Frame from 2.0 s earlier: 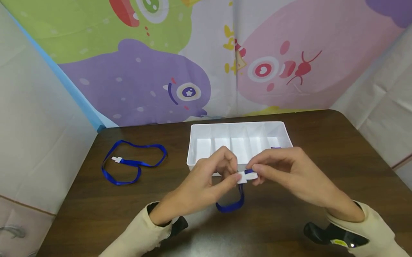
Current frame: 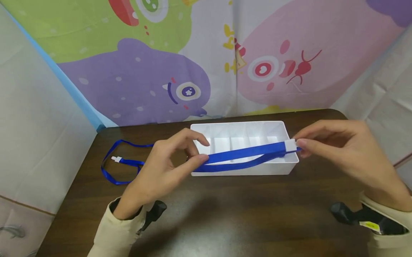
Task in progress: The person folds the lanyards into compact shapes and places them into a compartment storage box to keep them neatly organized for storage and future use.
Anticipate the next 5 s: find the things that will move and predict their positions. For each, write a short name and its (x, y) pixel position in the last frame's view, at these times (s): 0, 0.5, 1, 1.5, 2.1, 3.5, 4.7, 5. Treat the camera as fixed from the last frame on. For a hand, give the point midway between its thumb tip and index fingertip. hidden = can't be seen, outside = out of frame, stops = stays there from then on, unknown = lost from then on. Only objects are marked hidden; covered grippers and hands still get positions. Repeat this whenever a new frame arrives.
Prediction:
blue lanyard with white clip: (245, 156) (245, 150) (244, 149) (243, 144) (245, 144) (239, 164) (239, 172) (242, 169)
left hand: (205, 151) (200, 156) (198, 159) (198, 152) (196, 152) (195, 174) (226, 168) (225, 174)
right hand: (292, 140) (294, 138) (291, 137) (291, 137) (294, 135) (287, 146) (258, 163) (264, 155)

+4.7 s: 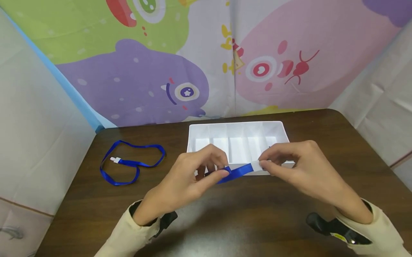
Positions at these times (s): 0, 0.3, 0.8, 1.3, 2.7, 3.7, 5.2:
blue lanyard with white clip: (237, 172) (240, 169) (226, 170) (229, 172) (233, 181) (225, 173) (243, 163)
left hand: (224, 168) (223, 174) (209, 161) (221, 163) (237, 171) (232, 172) (226, 166)
right hand: (256, 163) (262, 155) (258, 161) (251, 167) (241, 176) (234, 168) (262, 153)

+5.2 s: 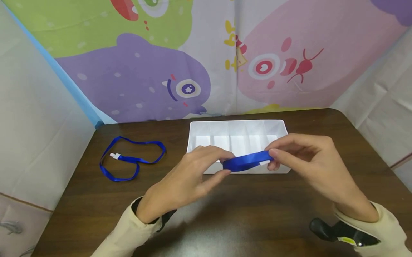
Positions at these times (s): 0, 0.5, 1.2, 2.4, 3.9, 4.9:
blue lanyard with white clip: (246, 161) (242, 159) (242, 157) (249, 167) (249, 179) (235, 176)
left hand: (228, 164) (222, 162) (215, 159) (234, 174) (239, 200) (237, 170)
right hand: (265, 152) (264, 155) (265, 155) (258, 154) (248, 164) (238, 173)

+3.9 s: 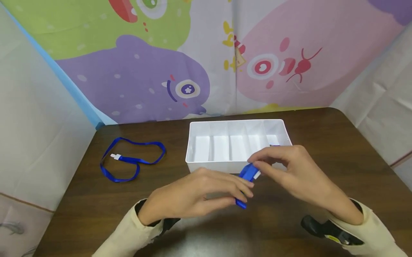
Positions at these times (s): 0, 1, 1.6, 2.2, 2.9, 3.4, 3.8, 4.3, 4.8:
blue lanyard with white clip: (247, 178) (232, 175) (244, 162) (244, 169) (242, 176) (248, 185) (248, 172) (246, 148) (241, 143)
left hand: (238, 199) (235, 170) (240, 166) (235, 169) (234, 180) (238, 186) (233, 172) (213, 167) (213, 173)
right hand: (247, 164) (237, 172) (249, 162) (249, 166) (247, 177) (251, 188) (256, 173) (252, 151) (245, 144)

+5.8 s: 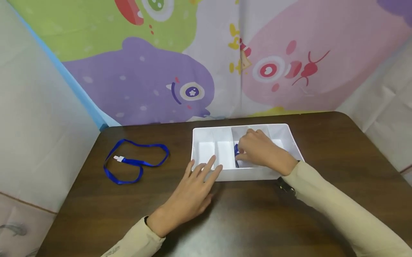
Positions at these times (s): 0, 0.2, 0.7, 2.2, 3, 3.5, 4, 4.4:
blue lanyard with white clip: (135, 162) (135, 162) (135, 162) (162, 165) (225, 141) (243, 115) (239, 122) (233, 166)
left hand: (214, 178) (215, 179) (210, 167) (169, 147) (169, 148) (155, 139) (136, 132) (155, 145)
right hand: (236, 157) (233, 157) (233, 184) (193, 152) (256, 98) (317, 90) (328, 104) (306, 109)

